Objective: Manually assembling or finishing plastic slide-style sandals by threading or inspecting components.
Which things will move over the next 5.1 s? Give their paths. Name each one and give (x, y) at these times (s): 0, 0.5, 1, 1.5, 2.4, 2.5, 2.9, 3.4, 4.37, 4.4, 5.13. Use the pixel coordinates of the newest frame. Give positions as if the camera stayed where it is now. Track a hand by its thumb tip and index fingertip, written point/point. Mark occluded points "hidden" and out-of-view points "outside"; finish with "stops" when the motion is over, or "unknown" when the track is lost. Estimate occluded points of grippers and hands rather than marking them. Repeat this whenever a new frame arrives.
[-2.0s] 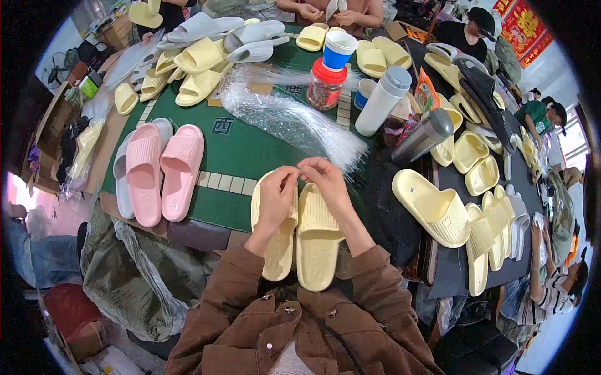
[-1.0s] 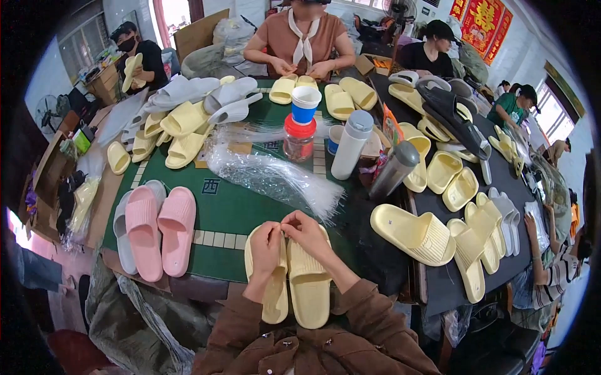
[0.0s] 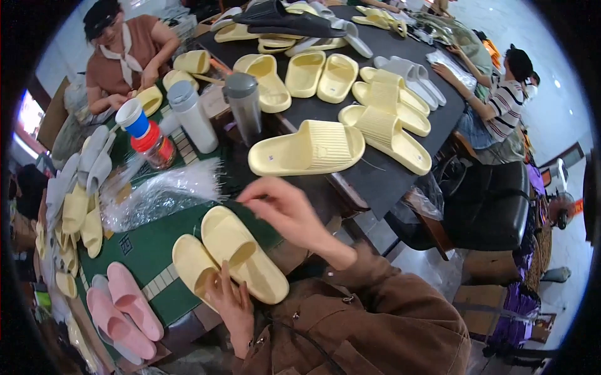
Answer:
pale yellow slide sandal (left foot): (201, 272) (187, 267) (132, 284) (121, 284) (125, 290) stops
pale yellow slide sandal (right foot): (242, 254) (231, 260) (162, 282) (149, 285) stops
pale yellow slide sandal with size sticker (left foot): (307, 150) (307, 150) (307, 150) (307, 150) (307, 150) (307, 150) (307, 150) (307, 150) (396, 151) (394, 148) (389, 153)
pale yellow slide sandal with size sticker (right foot): (386, 137) (386, 137) (386, 137) (386, 137) (386, 137) (386, 137) (386, 137) (386, 137) (365, 118) (362, 118) (383, 119)
clear plastic loop tie: (362, 159) (362, 159) (360, 160) (485, 146) (441, 178) (438, 178) hidden hidden hidden hidden hidden
left hand: (241, 285)/(224, 265) (219, 286)/(208, 259) (152, 304)/(135, 286) (140, 303)/(125, 288) (134, 298)/(120, 290) (135, 298)/(121, 290) (138, 305)/(123, 290) (140, 307)/(124, 292) (155, 297)/(135, 291) (158, 298)/(138, 293) (172, 294)/(150, 292)
right hand: (251, 204)/(246, 200) (367, 168)/(370, 162) (364, 163)/(365, 160) (496, 149)/(495, 144) (444, 179)/(440, 179) (442, 178)/(440, 178) (450, 178)/(450, 171) (319, 140)/(332, 106) (401, 138)/(407, 104) (402, 140)/(410, 106) (395, 149)/(387, 130)

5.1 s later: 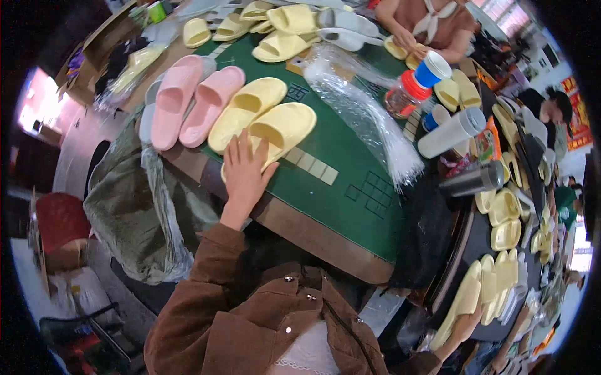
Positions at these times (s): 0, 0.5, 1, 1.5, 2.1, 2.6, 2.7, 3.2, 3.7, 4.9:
pale yellow slide sandal with size sticker (left foot): (461, 303) (426, 288) (319, 192) (321, 197) (315, 194) (315, 193) stops
pale yellow slide sandal with size sticker (right foot): (487, 286) (474, 271) (374, 198) (367, 206) (354, 216) stops
clear plastic loop tie: hidden hidden hidden hidden hidden (401, 193) (400, 190) (394, 200) (397, 201) (463, 283)
left hand: (274, 163)/(264, 138) (257, 154)/(254, 132) (257, 157)/(253, 134) (301, 200)/(306, 174) (294, 183)/(311, 163) (294, 187)/(312, 163) (294, 187)/(313, 164) (321, 172)/(336, 152) (349, 122)/(358, 106) (343, 118)/(349, 101)
right hand: (468, 306)/(479, 293) (440, 292)/(465, 276) (338, 204)/(360, 174) (381, 225)/(401, 205) (363, 237)/(382, 214) (396, 207)/(398, 202) (397, 204)/(399, 201) (394, 218)/(397, 217) (395, 221)/(393, 213) (482, 346)/(488, 340)

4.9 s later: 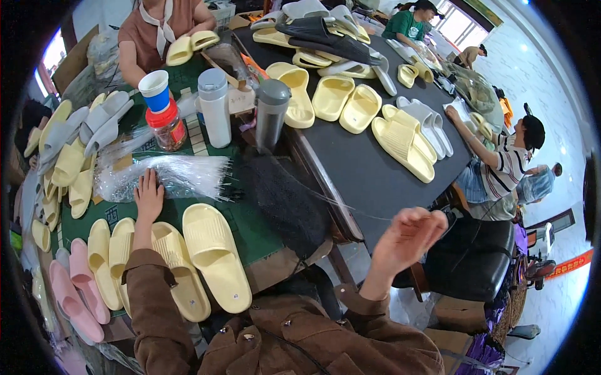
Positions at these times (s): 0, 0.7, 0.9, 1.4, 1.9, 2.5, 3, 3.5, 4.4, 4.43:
pale yellow slide sandal with size sticker (left foot): (180, 272) (180, 272) (180, 272) (180, 272) (180, 272) (180, 272) (180, 272) (176, 262) (177, 254) (178, 253)
clear plastic loop tie: (343, 206) (325, 257) (319, 273) (243, 327) (246, 326) (252, 343) (213, 300) (208, 282) (202, 253) (203, 252)
left hand: (158, 188)/(149, 171) (279, 290)/(284, 281) (241, 302)/(242, 292) (212, 313)/(211, 303) (225, 308)/(230, 306) (208, 307)/(208, 297) (192, 303)/(182, 291) (224, 273)/(191, 259) (206, 253)/(187, 249) (207, 254)/(187, 248)
right hand: (433, 225)/(433, 213) (394, 238)/(383, 237) (421, 224)/(419, 208) (277, 258)/(269, 251) (215, 293)/(213, 300) (210, 282)/(205, 288) (224, 270)/(213, 264) (216, 253)/(207, 248) (213, 264)/(207, 250) (214, 265)/(208, 250)

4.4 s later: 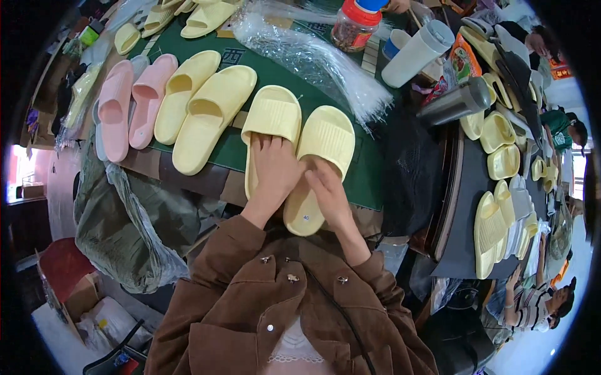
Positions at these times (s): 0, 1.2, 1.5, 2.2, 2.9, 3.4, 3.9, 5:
pale yellow slide sandal with size sticker (left foot): (271, 136) (274, 150) (268, 150) (271, 161) stops
pale yellow slide sandal with size sticker (right foot): (321, 164) (317, 182) stops
clear plastic loop tie: (302, 154) (307, 113) (301, 115) (313, 110) (316, 109) (316, 109) (316, 111) (305, 118)
left hand: (302, 158)/(287, 139) (302, 171)/(291, 158) (300, 172)/(285, 163) (310, 113)/(313, 104) (308, 109)/(309, 106) (311, 110)/(311, 108) (311, 112)/(311, 112) (305, 120)/(303, 120)
right hand: (306, 174)/(308, 156) (315, 107)/(317, 106) (310, 104)/(310, 104) (323, 108)/(321, 110) (321, 113)/(319, 106) (320, 115)/(320, 109) (320, 115)/(321, 111) (312, 121)/(313, 115)

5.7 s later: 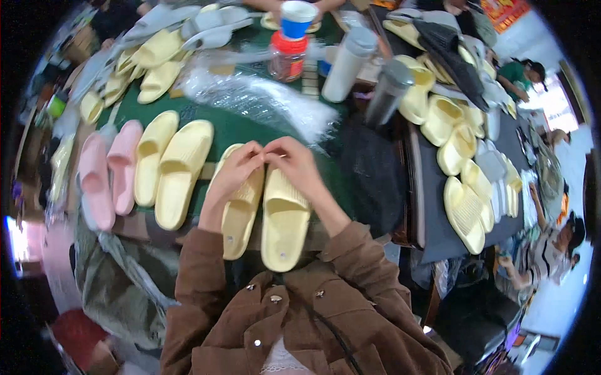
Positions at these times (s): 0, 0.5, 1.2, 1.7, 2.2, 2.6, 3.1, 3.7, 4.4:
pale yellow slide sandal with size sticker (left foot): (239, 202) (239, 202) (239, 202) (239, 202) (233, 196) (239, 192) (129, 159) (96, 158) (99, 169)
pale yellow slide sandal with size sticker (right foot): (285, 214) (285, 214) (285, 214) (285, 214) (285, 214) (291, 199) (195, 155) (132, 155) (136, 163)
left hand: (261, 159)/(262, 161) (260, 157)/(263, 157) (256, 157)/(258, 157) (254, 155)/(257, 144) (258, 232)/(247, 213) (287, 217)/(277, 200) (176, 186)/(170, 179) (121, 167)/(116, 160) (229, 212)/(232, 197)
right hand: (268, 157)/(267, 148) (407, 130)/(418, 111) (421, 124)/(425, 117) (432, 133)/(434, 119) (442, 138)/(442, 120) (442, 135)/(442, 116) (439, 141)/(442, 124) (423, 156)/(430, 136) (469, 200)/(478, 182)

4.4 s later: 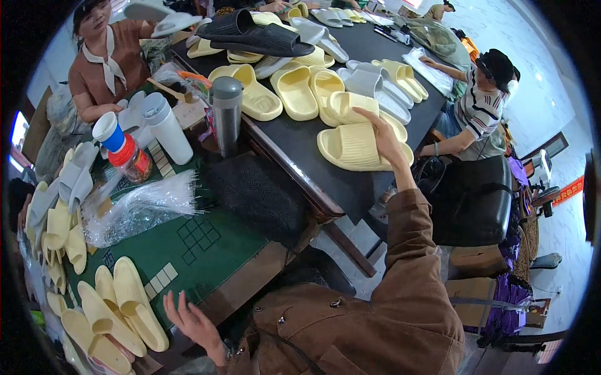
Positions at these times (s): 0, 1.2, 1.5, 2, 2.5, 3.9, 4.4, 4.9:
pale yellow ribbed slide sandal (left foot): (362, 148) (185, 294) (188, 295) (199, 296) stops
pale yellow ribbed slide sandal (right foot): (362, 112) (213, 256) (214, 263) (224, 258) stops
clear plastic loop tie: hidden hidden hidden (210, 202) (204, 193) (234, 169) (260, 180) (307, 190)
left hand: (187, 307)/(178, 295) (189, 305)/(162, 298) (187, 304)/(165, 286) (170, 273)/(157, 263) (173, 200)/(160, 185) (171, 196)/(160, 183) (168, 200)/(155, 185) (168, 204)/(156, 189)
right hand: (366, 129)/(360, 108) (236, 263)/(217, 246) (236, 253)/(220, 239) (218, 203)/(221, 199) (216, 191)/(216, 188) (305, 135)/(298, 138) (354, 128)/(348, 133) (403, 156)/(403, 143)

